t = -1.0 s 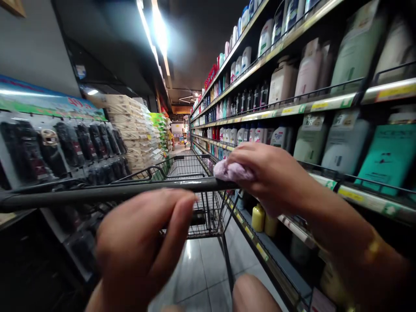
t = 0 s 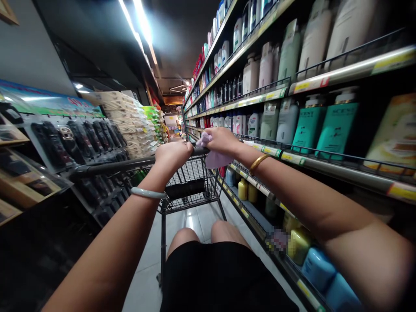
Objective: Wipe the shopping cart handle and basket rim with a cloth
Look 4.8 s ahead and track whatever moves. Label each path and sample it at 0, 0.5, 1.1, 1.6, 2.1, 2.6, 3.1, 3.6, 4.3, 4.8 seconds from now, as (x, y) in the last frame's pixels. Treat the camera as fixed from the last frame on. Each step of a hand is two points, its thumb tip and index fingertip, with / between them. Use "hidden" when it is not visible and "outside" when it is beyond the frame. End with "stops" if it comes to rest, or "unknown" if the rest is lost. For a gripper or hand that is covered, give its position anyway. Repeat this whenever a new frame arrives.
lilac cloth: (213, 149) (211, 153) (223, 153) (221, 149) (220, 143) (229, 141) (228, 139) (237, 121) (222, 144) (221, 146)
black wire shopping cart: (182, 178) (181, 182) (182, 185) (181, 188) (180, 188) (181, 186) (184, 187) stops
left hand: (188, 145)/(182, 152) (195, 145)/(191, 152) (200, 147)/(196, 153) (202, 148)/(196, 154) (203, 145)/(196, 154) (202, 148)/(195, 156) (203, 146)/(193, 158) (201, 146)/(193, 158) (201, 144)/(189, 154) unknown
right hand: (209, 142)/(207, 141) (212, 146)/(209, 140) (225, 157)/(220, 140) (220, 146)/(218, 141) (220, 143)/(218, 135) (226, 143)/(228, 139) (227, 141)/(228, 135) (239, 121)/(237, 117) (227, 156)/(217, 148) (221, 142)/(219, 141)

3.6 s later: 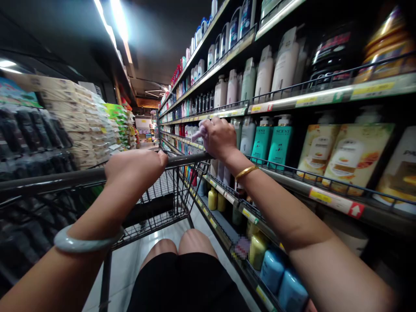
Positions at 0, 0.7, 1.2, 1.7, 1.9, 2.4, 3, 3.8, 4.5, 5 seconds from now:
lilac cloth: (202, 131) (182, 152) (184, 154) (178, 157) (135, 168) (159, 160) (151, 168) (103, 173) (34, 194) (35, 212)
black wire shopping cart: (140, 195) (142, 197) (139, 197) (135, 198) (132, 202) (139, 199) (146, 196) (148, 198) (149, 196) (146, 197)
right hand: (203, 131)/(202, 127) (186, 164)/(177, 156) (182, 150)/(182, 149) (160, 150)/(168, 157) (129, 157)/(135, 161) unknown

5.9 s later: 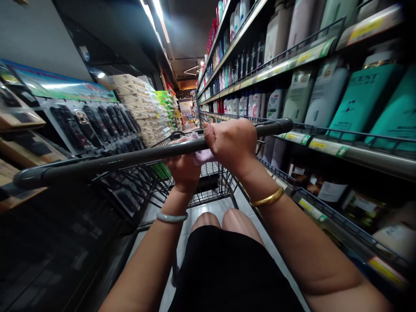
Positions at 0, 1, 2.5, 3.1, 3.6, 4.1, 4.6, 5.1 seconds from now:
lilac cloth: (199, 151) hidden (174, 171) (164, 172) (143, 182) (121, 165) (112, 159) (117, 162)
black wire shopping cart: (188, 172) (200, 172) (206, 175) (193, 174) (191, 174) (190, 178) (184, 179) (186, 176)
left hand: (200, 152)/(198, 144) (217, 166)/(224, 162) (179, 179)/(181, 172) (153, 175)/(160, 170) (142, 187)/(149, 181) (106, 158)/(105, 145) (94, 149)/(89, 142) (102, 150)/(108, 144)
right hand: (204, 123)/(214, 136) (202, 121)/(210, 133) (200, 123)/(211, 125) (201, 126)/(212, 136) (200, 127)/(210, 138) (204, 127)/(214, 138) (204, 130)/(214, 139) (210, 126)/(219, 135)

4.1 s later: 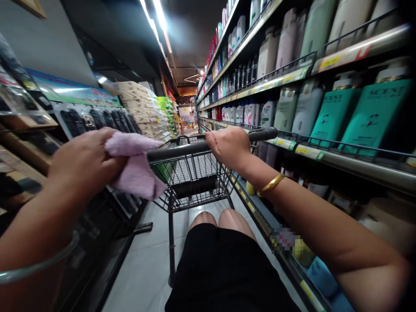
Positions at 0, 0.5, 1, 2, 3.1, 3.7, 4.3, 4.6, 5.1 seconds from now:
lilac cloth: (135, 163) (125, 158) (130, 161) (136, 134) (191, 145) (208, 155) (215, 158) (211, 177) (213, 184)
black wire shopping cart: (192, 175) (187, 176) (188, 175) hidden hidden (179, 158) (182, 161) (181, 163) (180, 167)
left hand: (125, 156)/(123, 146) (112, 150)/(106, 144) (120, 150)/(122, 145) (135, 127)/(123, 123) (185, 149)/(183, 141) (201, 158)/(200, 148) (209, 162)/(206, 153) (205, 178)/(204, 171) (207, 185)/(207, 177)

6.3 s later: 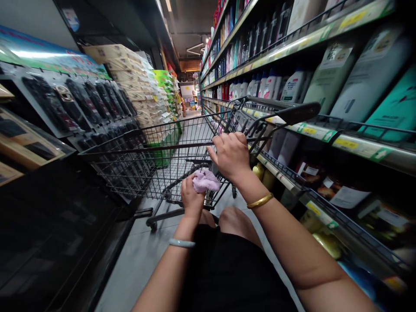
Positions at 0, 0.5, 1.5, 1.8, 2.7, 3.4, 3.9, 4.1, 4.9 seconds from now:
lilac cloth: (205, 181) (202, 185) (198, 172) (201, 187) (198, 169) (193, 179) (197, 170) (192, 184) (183, 171)
black wire shopping cart: (173, 161) (168, 163) (169, 162) (174, 160) (177, 160) (178, 163) (178, 165) (177, 165) (168, 172)
left hand: (202, 183)/(198, 175) (199, 186)/(194, 177) (192, 176)/(188, 167) (195, 188)/(193, 180) (188, 176)/(185, 162) (188, 185)/(183, 175) (187, 178)/(186, 166) (181, 189)/(184, 176) (184, 173)/(181, 167)
right hand: (209, 147)/(214, 146) (214, 147)/(216, 145) (224, 143)/(228, 143) (233, 140)/(237, 140) (198, 145)/(204, 146) (201, 145)/(207, 146) (203, 145)/(208, 146) (205, 145)/(210, 148) (207, 147)/(213, 149)

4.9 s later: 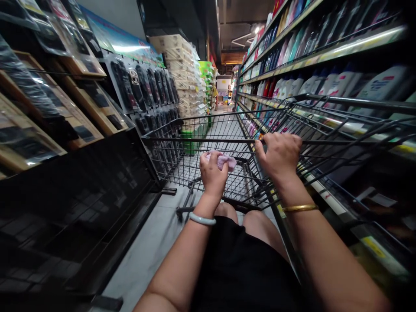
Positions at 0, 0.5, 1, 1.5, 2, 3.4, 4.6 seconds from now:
lilac cloth: (222, 161) (208, 154) (203, 159) (200, 160) (207, 164) (313, 169) (247, 182)
black wire shopping cart: (218, 159) (222, 156) (219, 158) (209, 154) (214, 154) (272, 154) (243, 156)
left hand: (223, 164)/(220, 157) (208, 158)/(207, 153) (202, 162)/(201, 156) (199, 163)/(197, 158) (208, 168)/(206, 162) (280, 132)/(273, 116) (266, 127)/(249, 135)
right hand: (256, 142)/(261, 145) (256, 142)/(261, 147) (257, 142)/(263, 147) (222, 137)/(229, 144) (217, 147)/(221, 142) (302, 173)/(312, 160) (241, 192)/(235, 183)

